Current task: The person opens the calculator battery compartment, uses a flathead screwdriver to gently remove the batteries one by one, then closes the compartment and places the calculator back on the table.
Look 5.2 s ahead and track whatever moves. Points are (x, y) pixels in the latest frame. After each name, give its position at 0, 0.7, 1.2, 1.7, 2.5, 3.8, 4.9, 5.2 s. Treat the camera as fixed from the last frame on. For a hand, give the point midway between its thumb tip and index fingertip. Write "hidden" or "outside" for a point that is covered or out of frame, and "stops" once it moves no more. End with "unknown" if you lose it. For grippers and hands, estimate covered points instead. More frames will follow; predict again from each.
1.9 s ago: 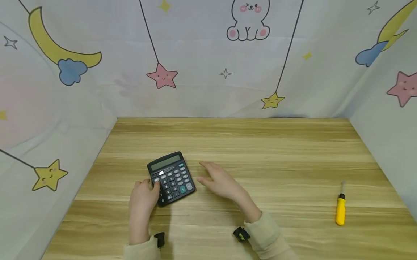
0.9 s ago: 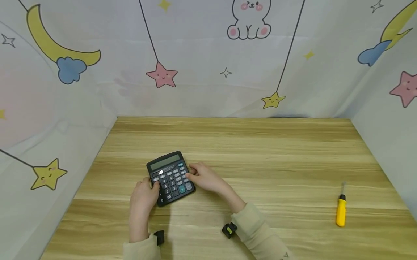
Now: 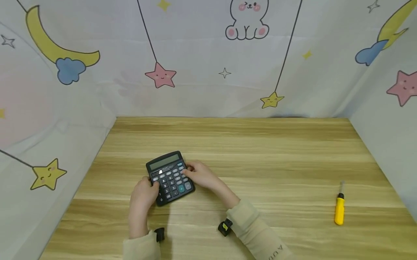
black calculator: (170, 178) (170, 178) (171, 178) (170, 176) (168, 174) (166, 171) stops
left hand: (150, 180) (150, 178) (150, 179) (149, 177) (148, 175) (145, 172) stops
right hand: (180, 167) (179, 166) (179, 167) (179, 167) (179, 165) (177, 162) (178, 159) (178, 158)

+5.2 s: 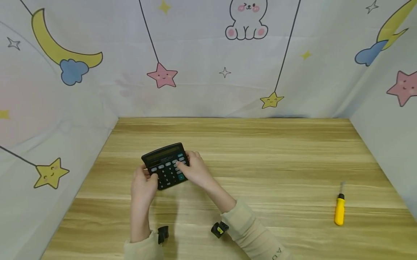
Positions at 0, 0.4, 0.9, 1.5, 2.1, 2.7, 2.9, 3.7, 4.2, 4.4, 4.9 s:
left hand: (147, 169) (146, 168) (144, 167) (143, 168) (141, 167) (142, 166) (142, 162) (143, 161) (145, 163) stops
right hand: (178, 156) (179, 150) (179, 149) (180, 147) (179, 148) (179, 147) (179, 148) (178, 151) (178, 150) (177, 150) (176, 155)

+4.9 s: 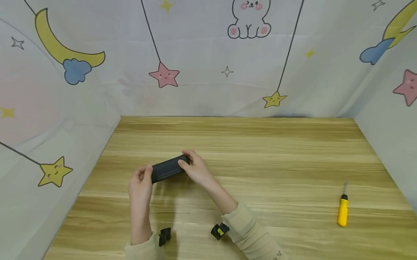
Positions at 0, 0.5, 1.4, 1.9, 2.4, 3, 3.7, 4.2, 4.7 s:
black calculator: (169, 168) (170, 171) (173, 173) stops
left hand: (148, 164) (149, 168) (154, 174) (155, 174) (156, 174) (158, 177) stops
right hand: (178, 154) (178, 159) (177, 165) (178, 167) (179, 168) (180, 169) stops

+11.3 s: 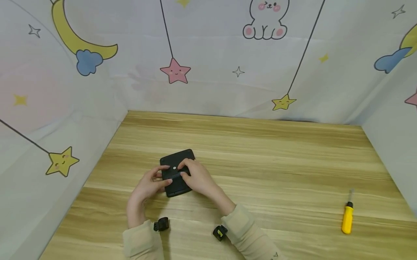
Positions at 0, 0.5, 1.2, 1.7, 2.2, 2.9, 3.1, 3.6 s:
small black battery cover: (179, 175) (179, 175) (179, 174) (179, 173) (183, 173) (188, 172) (189, 172) (192, 171)
right hand: (176, 170) (176, 170) (176, 170) (176, 169) (180, 168) (185, 166) (187, 166) (190, 166)

